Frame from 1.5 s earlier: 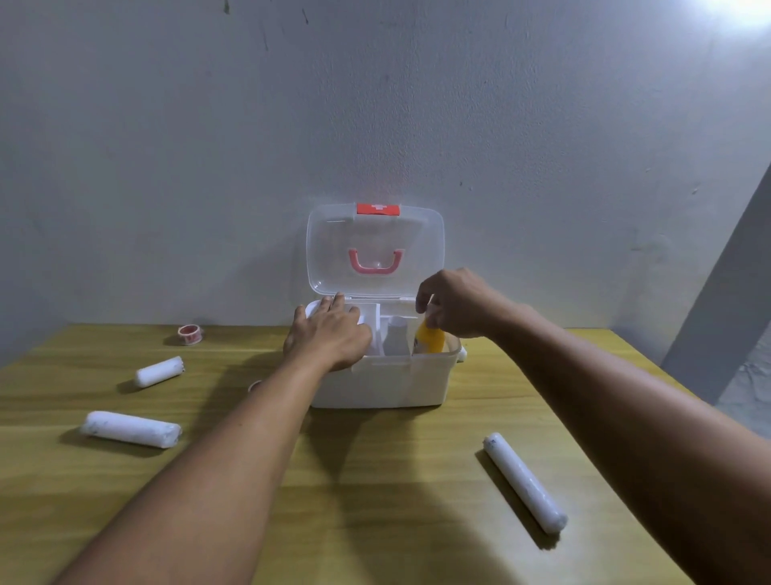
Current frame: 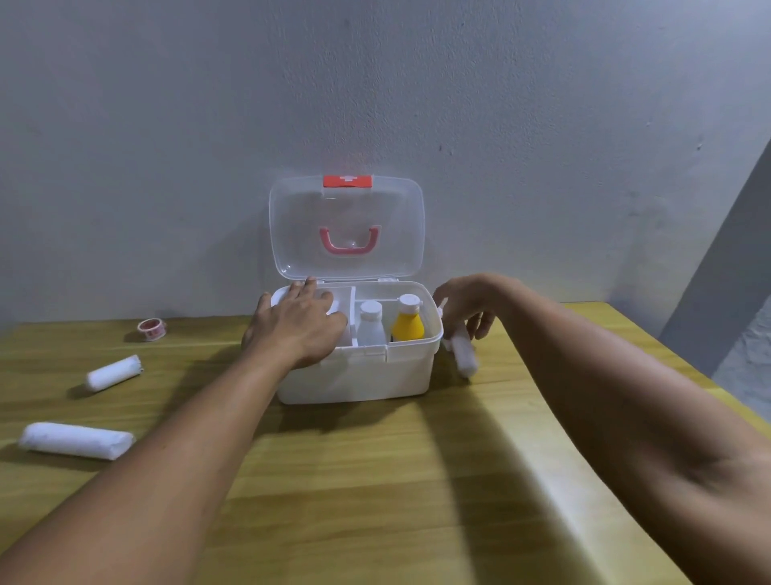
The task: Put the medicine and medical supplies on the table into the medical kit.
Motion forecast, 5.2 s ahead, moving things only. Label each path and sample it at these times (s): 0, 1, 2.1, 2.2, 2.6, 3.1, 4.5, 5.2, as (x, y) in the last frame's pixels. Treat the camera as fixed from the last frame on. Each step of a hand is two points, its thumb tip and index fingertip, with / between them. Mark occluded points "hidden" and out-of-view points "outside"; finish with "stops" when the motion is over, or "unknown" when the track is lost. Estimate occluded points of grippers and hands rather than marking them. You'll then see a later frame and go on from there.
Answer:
long white bandage roll: (463, 350) (483, 267) (397, 332) stops
short white gauze roll: (113, 373) (113, 373) (113, 373) (113, 373) (113, 373) hidden (193, 315) (318, 264)
left hand: (333, 306)/(329, 285) (333, 306)/(327, 290) (336, 306)/(327, 287) (336, 306)/(327, 287) (326, 299)/(323, 291) (184, 314)/(201, 305) (194, 335)/(194, 307) (317, 274)/(309, 283)
right hand: (446, 336)/(439, 323) (459, 230)/(457, 216) (403, 279)/(394, 264) (370, 290)/(379, 271) (358, 301)/(366, 278) (357, 317)/(374, 289) (370, 301)/(374, 288) (369, 301)/(374, 289)

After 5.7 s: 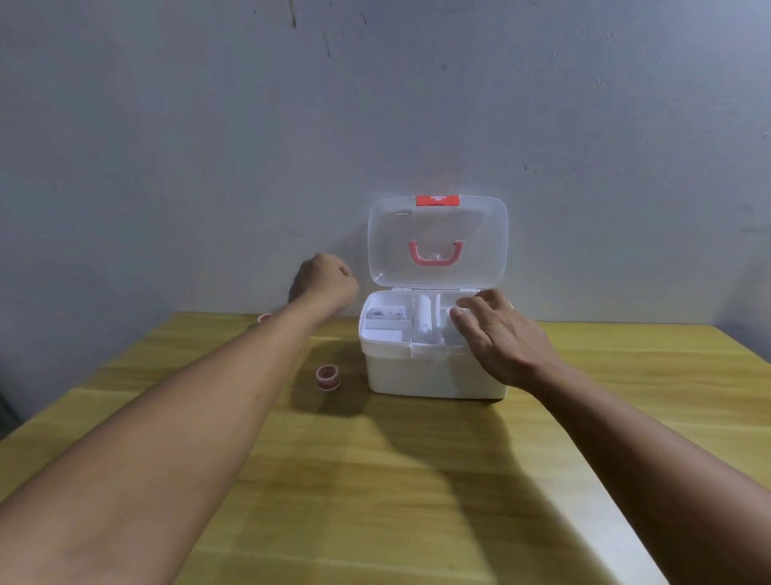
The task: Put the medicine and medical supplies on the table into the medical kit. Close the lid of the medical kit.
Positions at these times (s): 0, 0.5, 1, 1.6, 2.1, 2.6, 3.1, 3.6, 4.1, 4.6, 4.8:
red and white tape roll: (264, 317) (264, 317) (283, 313) (306, 307) (384, 310) hidden hidden hidden hidden (378, 325) (378, 325)
red and white tape roll: (328, 378) (327, 366) hidden hidden hidden hidden (397, 335) stops
clear medical kit lid with red handle: (437, 242) (437, 242) (437, 242) (437, 242) (437, 242) (437, 242) (437, 242) (437, 242) (435, 242) (432, 268) (432, 293)
left hand: (343, 281)/(353, 287) (331, 373)/(335, 359) (285, 347)/(278, 302) (314, 325)/(315, 299) (392, 330)/(398, 292) (417, 332)/(398, 303) (399, 321)/(383, 304) (410, 302)/(386, 280) (406, 294)/(386, 278) (386, 324)/(375, 304) (392, 333)/(380, 312)
right hand: (456, 305)/(458, 302) (455, 306)/(455, 306) (457, 307)/(453, 309) (462, 303)/(474, 277) (497, 340)/(497, 309) (495, 348)/(506, 310) (495, 349)/(506, 308) (476, 248)/(494, 229) (448, 202)/(451, 187) (468, 260)/(463, 251) (467, 296)/(463, 290)

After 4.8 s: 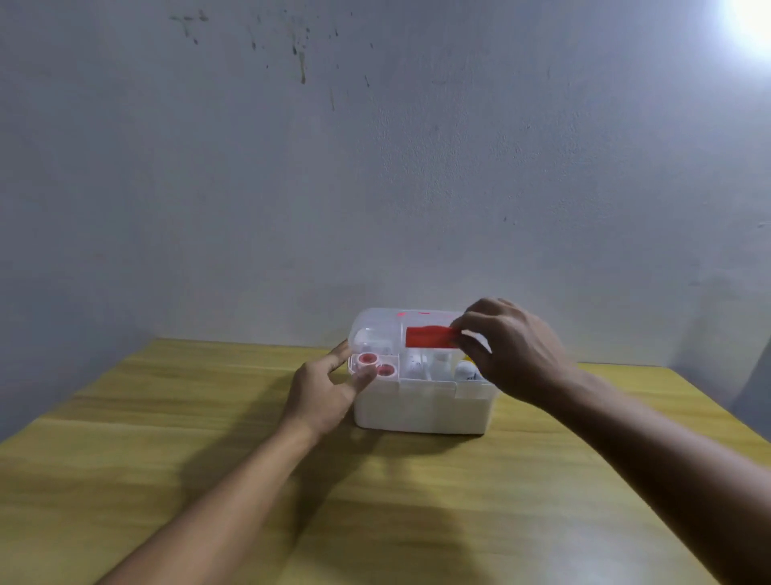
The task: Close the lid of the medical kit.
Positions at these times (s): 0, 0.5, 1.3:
left hand: (383, 368)/(371, 347) (402, 364)/(377, 330) (393, 395)/(376, 322)
right hand: (454, 336)/(451, 330) (459, 368)/(457, 325) (463, 395)/(458, 329)

